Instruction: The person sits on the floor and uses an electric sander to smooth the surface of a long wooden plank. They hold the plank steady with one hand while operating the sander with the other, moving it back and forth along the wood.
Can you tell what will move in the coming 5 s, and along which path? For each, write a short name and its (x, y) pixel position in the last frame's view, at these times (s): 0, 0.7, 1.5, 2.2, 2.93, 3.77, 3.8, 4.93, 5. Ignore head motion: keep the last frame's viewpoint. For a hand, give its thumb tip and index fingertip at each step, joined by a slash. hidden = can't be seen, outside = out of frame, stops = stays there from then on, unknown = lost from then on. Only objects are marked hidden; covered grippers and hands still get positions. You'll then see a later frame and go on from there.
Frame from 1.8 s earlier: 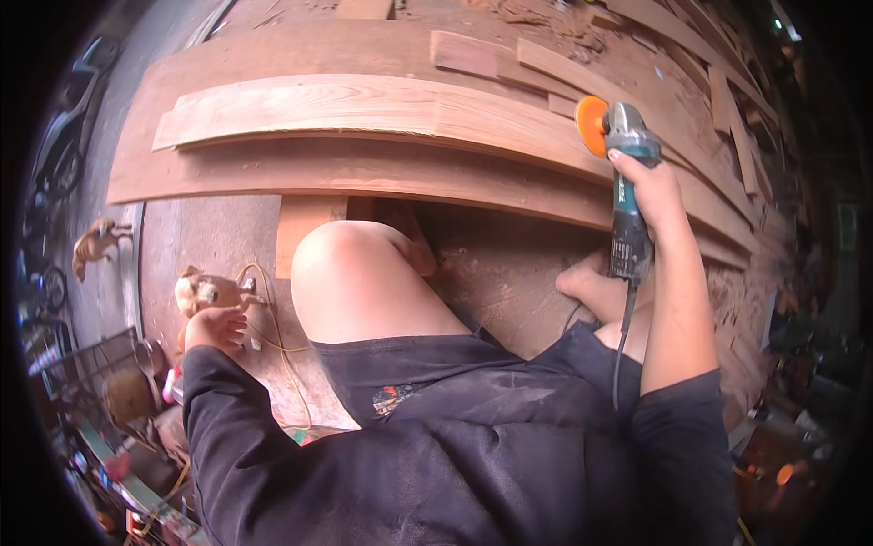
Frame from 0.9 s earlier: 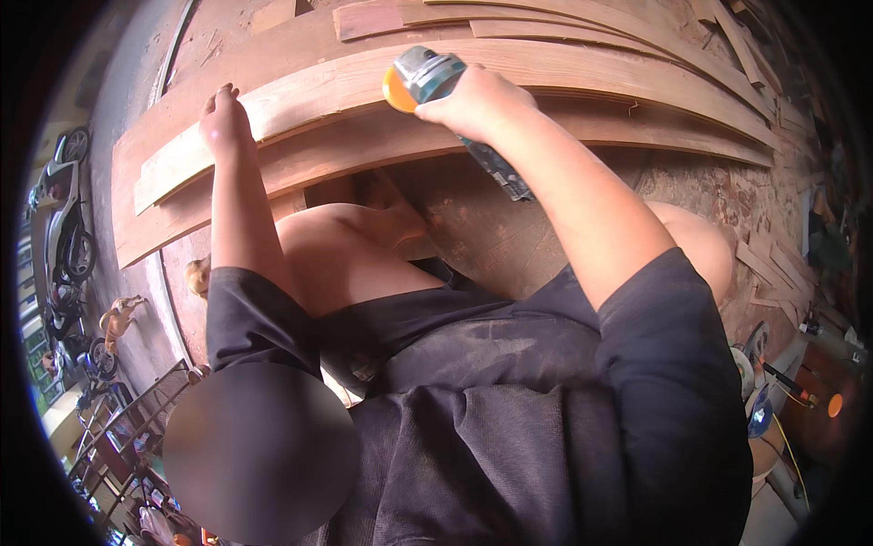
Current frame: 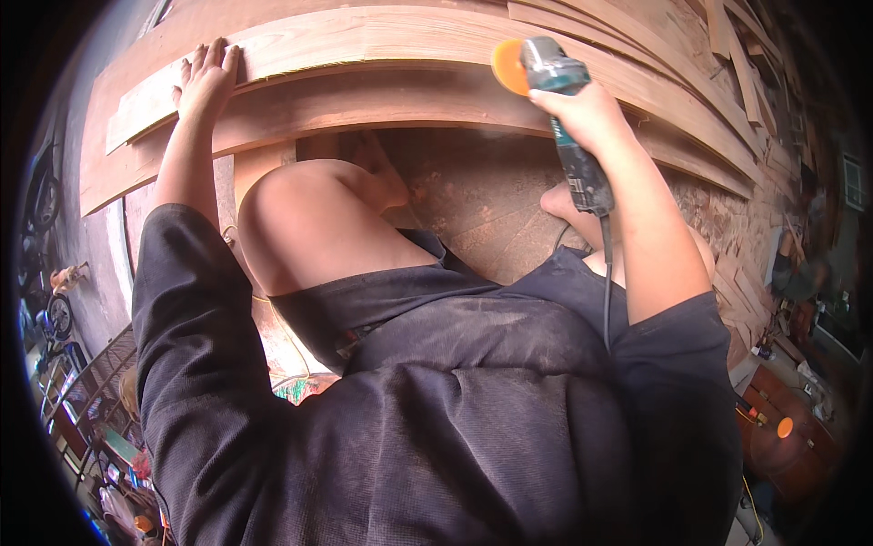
teal angle grinder with orange sanding disc: (566, 120) (572, 119) (514, 90) (477, 69) (602, 114) (642, 136) (634, 132) (545, 89) (512, 85)
left hand: (233, 50)/(214, 38) (231, 53)/(212, 41) (223, 60)/(207, 48) (219, 60)/(202, 49) (214, 61)/(199, 48) (215, 67)/(202, 53) (215, 66)/(203, 52) (227, 55)/(209, 43) (230, 51)/(213, 40)
right hand: (534, 97)/(549, 88) (541, 99)/(556, 83) (482, 73)/(508, 58) (462, 57)/(486, 37) (580, 85)/(588, 87) (627, 107)/(633, 118) (618, 100)/(625, 112) (517, 62)/(533, 57) (472, 63)/(490, 53)

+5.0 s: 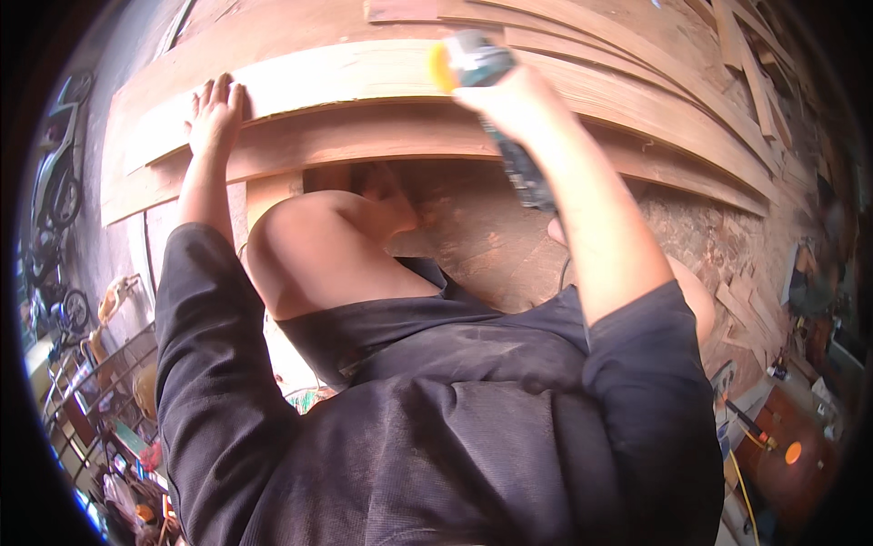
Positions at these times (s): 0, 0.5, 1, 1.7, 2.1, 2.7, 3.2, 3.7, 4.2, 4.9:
teal angle grinder with orange sanding disc: (501, 117) (622, 164) (694, 217) (630, 152) (542, 131) (649, 162) (525, 138) (622, 154) (598, 150) (519, 134)
left hand: (236, 88)/(220, 75) (235, 91)/(212, 77) (480, 99)/(496, 50) (297, 118)/(288, 65) (302, 111)/(288, 58) (298, 113)/(286, 59) (291, 112)/(280, 60) (301, 110)/(288, 56) (296, 110)/(285, 58) (293, 111)/(280, 60)
right hand: (459, 99)/(479, 85) (609, 142)/(621, 134) (714, 191)/(698, 188) (616, 123)/(624, 137) (510, 111)/(535, 102) (628, 131)/(638, 138) (504, 121)/(536, 108) (597, 121)/(612, 124) (575, 127)/(591, 117) (499, 121)/(527, 103)

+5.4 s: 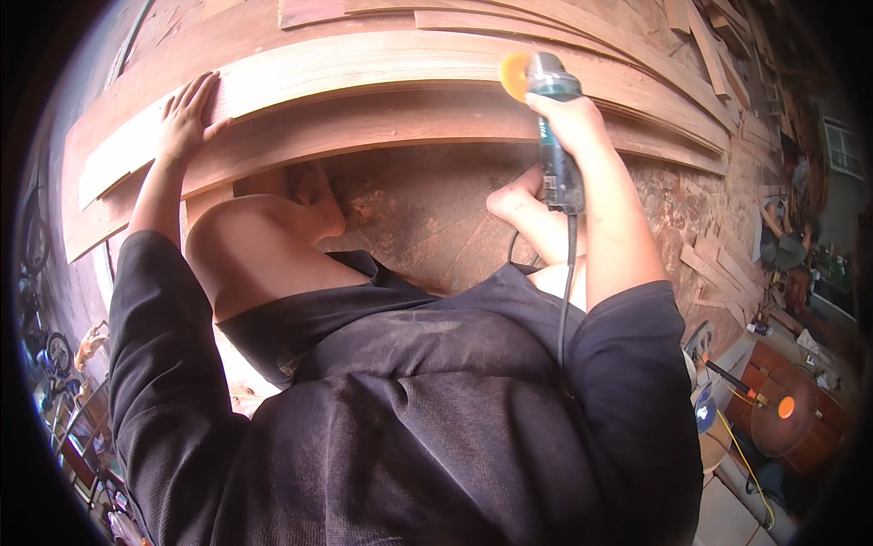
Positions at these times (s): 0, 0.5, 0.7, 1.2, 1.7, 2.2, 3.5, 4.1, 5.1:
teal angle grinder with orange sanding disc: (555, 130) (499, 101) (565, 105) (444, 81) (578, 105) (438, 86) (684, 226) (681, 235) (675, 226)
left hand: (227, 119)/(213, 71) (224, 126)/(207, 77) (226, 128)/(208, 78) (228, 127)/(209, 77) (225, 126)/(209, 77) (223, 128)/(206, 77) (503, 90)/(513, 33) (558, 90)/(572, 44) (409, 77)/(398, 28)
right hand: (523, 100)/(542, 103) (467, 83)/(489, 69) (536, 77)/(550, 82) (421, 64)/(442, 56) (549, 73)/(562, 83) (404, 71)/(435, 58) (713, 222)/(684, 206) (708, 232)/(683, 214) (714, 211)/(683, 197)

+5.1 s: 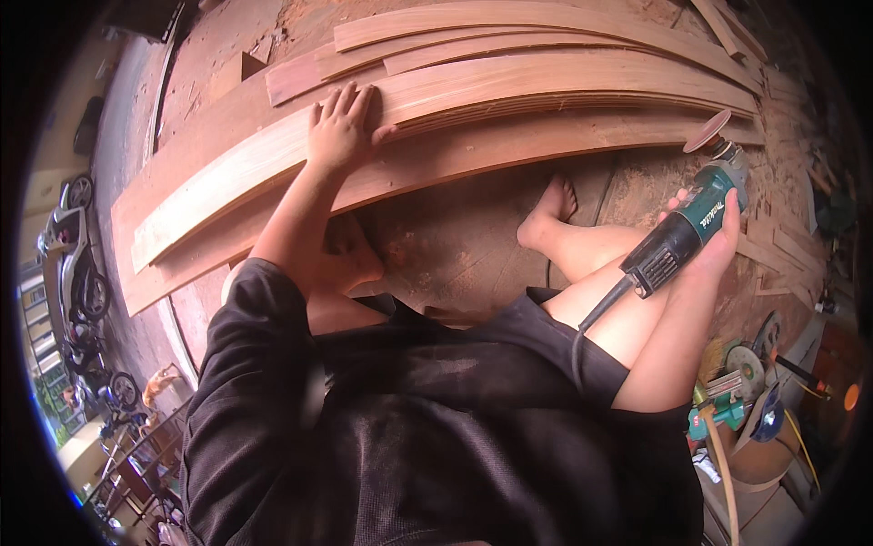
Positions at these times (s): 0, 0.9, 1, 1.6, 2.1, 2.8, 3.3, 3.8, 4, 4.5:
teal angle grinder with orange sanding disc: (696, 221) (461, 132) (443, 142) (571, 113) (587, 109) (540, 108) (546, 102) (568, 107) (615, 107) (440, 148)
left hand: (394, 128)/(371, 84) (224, 160)/(212, 154) (221, 163)/(212, 156) (216, 167)/(208, 161) (212, 172)/(206, 164) (212, 171)/(207, 162) (215, 168)/(208, 161) (213, 170)/(208, 161) (218, 168)/(212, 160) (218, 165)/(212, 156)
right hand: (736, 193)/(700, 185) (418, 128)/(447, 107) (417, 138)/(444, 111) (534, 92)/(552, 92) (548, 90)/(566, 90) (504, 96)/(522, 85) (499, 80)/(521, 84) (532, 91)/(550, 84) (582, 84)/(597, 92) (415, 144)/(444, 115)

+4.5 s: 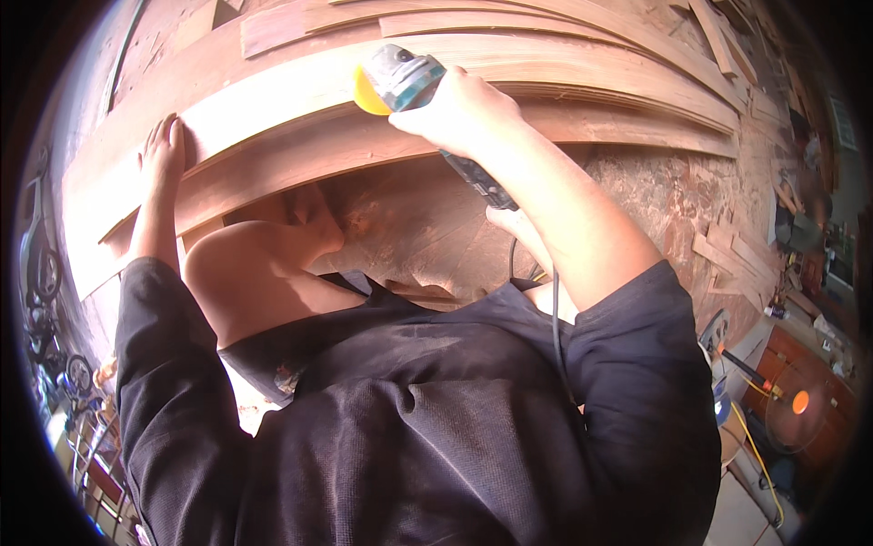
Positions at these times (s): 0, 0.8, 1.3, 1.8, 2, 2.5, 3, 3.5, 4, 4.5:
teal angle grinder with orange sanding disc: (436, 123) (476, 124) (617, 137) (421, 117) (499, 109) (553, 99) (521, 102) (631, 138) (680, 202) (627, 172)
left hand: (175, 123)/(169, 113) (166, 127)/(162, 116) (161, 132)/(159, 121) (167, 129)/(162, 118) (168, 128)/(165, 118) (169, 128)/(165, 119) (165, 133)/(163, 123) (330, 102)/(321, 58) (341, 112)/(326, 70) (217, 162)/(199, 102)
right hand: (412, 116)/(443, 87) (453, 115)/(487, 101) (598, 106)/(609, 119) (394, 107)/(429, 78) (465, 97)/(487, 78) (522, 75)/(538, 79) (499, 90)/(519, 82) (631, 104)/(623, 116) (714, 176)/(681, 167) (653, 132)/(620, 143)

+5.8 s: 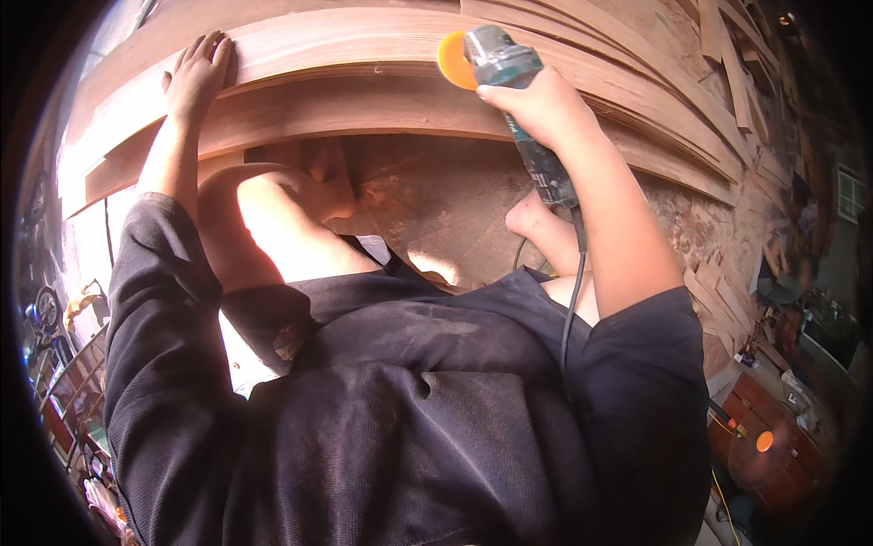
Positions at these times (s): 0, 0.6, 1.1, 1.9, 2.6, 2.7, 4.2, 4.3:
teal angle grinder with orange sanding disc: (522, 113) (510, 103) (607, 139) (572, 109) (500, 85) (519, 87) (580, 119) (604, 134)
left hand: (225, 44)/(214, 30) (228, 43)/(217, 30) (225, 44)/(215, 32) (219, 48)/(210, 36) (212, 56)/(208, 41) (212, 57)/(207, 41) (230, 41)/(211, 27) (253, 34)/(235, 16)
right hand: (486, 94)/(511, 87) (477, 75)/(506, 79) (582, 104)/(594, 114) (540, 79)/(559, 82) (465, 63)/(490, 62) (487, 64)/(508, 65) (571, 87)/(574, 87) (600, 101)/(597, 98)

